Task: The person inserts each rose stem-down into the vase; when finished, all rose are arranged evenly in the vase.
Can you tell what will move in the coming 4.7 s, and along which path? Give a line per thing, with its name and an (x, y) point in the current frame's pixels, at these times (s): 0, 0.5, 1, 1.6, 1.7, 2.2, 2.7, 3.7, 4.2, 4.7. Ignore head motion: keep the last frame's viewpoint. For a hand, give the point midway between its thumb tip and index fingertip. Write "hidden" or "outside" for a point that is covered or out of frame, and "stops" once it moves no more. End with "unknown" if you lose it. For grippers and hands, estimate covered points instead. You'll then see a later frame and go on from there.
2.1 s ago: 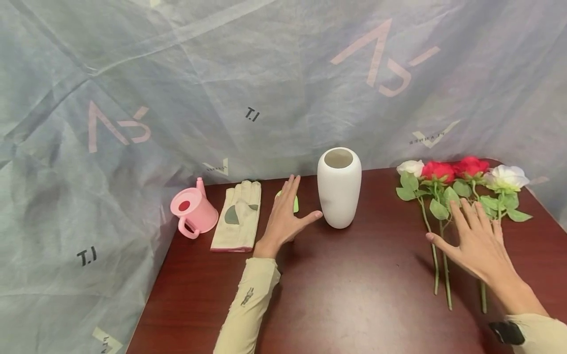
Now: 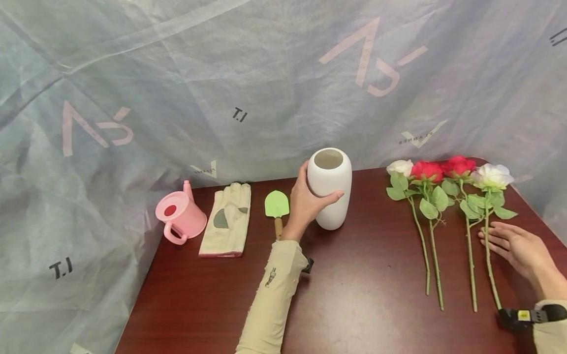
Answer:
large white rose: hidden hidden (499, 215) (504, 210) (505, 206) (499, 200) (504, 198) (495, 191) (475, 177) (455, 163)

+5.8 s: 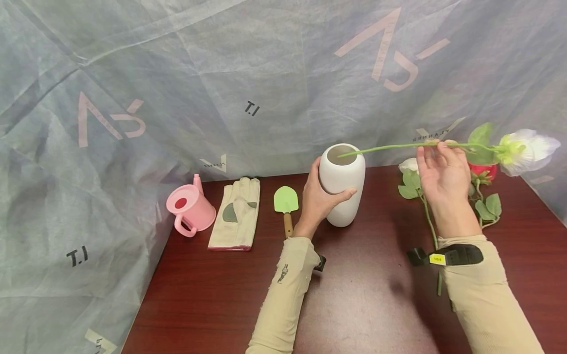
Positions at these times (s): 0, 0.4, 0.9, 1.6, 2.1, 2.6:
large white rose: (458, 145) (452, 139) (446, 132) (440, 121) (430, 114) (423, 111)
right hand: (445, 144) (438, 138) (428, 134) (417, 125) (409, 121) (402, 120)

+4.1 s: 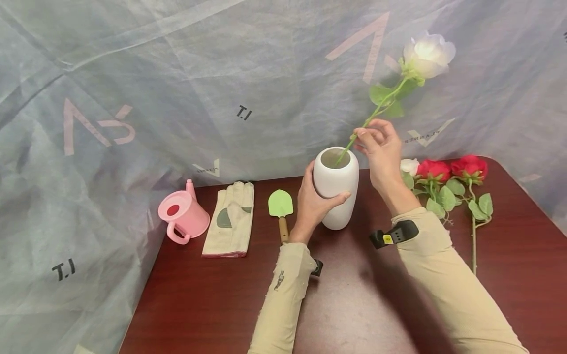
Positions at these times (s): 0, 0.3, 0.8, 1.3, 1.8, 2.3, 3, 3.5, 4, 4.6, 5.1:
large white rose: (379, 108) (364, 110) (349, 111) (320, 112) (318, 149) stops
right hand: (365, 127) (354, 134) (344, 138) (337, 141) (340, 143) (376, 150) (471, 183) (501, 219) unknown

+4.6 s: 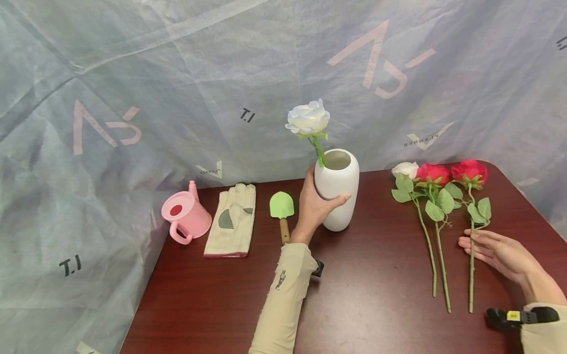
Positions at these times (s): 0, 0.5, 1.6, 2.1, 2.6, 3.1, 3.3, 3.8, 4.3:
red rose: (472, 220) (473, 220) (476, 197) (486, 187) (488, 183) (486, 175) (483, 170) (468, 159) (441, 145)
right hand: (473, 235) (473, 234) (476, 211) (477, 198) (483, 191) (480, 180) (481, 175) (465, 163) (436, 148)

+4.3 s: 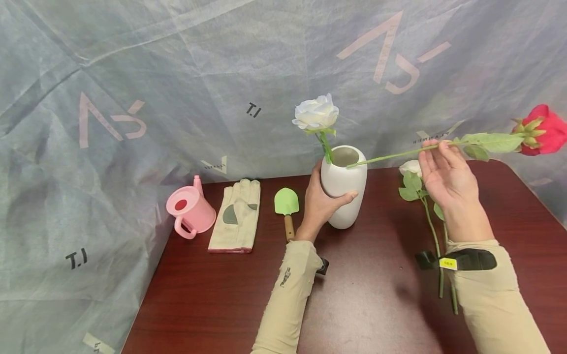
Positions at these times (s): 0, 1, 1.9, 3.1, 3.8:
red rose: (458, 144) (449, 131) (441, 119) (432, 111) (416, 104)
right hand: (448, 146) (434, 135) (420, 127) (410, 123) (395, 125)

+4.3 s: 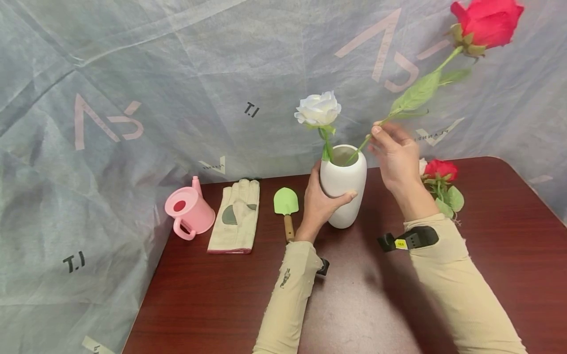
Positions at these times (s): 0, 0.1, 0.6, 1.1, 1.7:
red rose: hidden (404, 100) (398, 100) (391, 99) (372, 99)

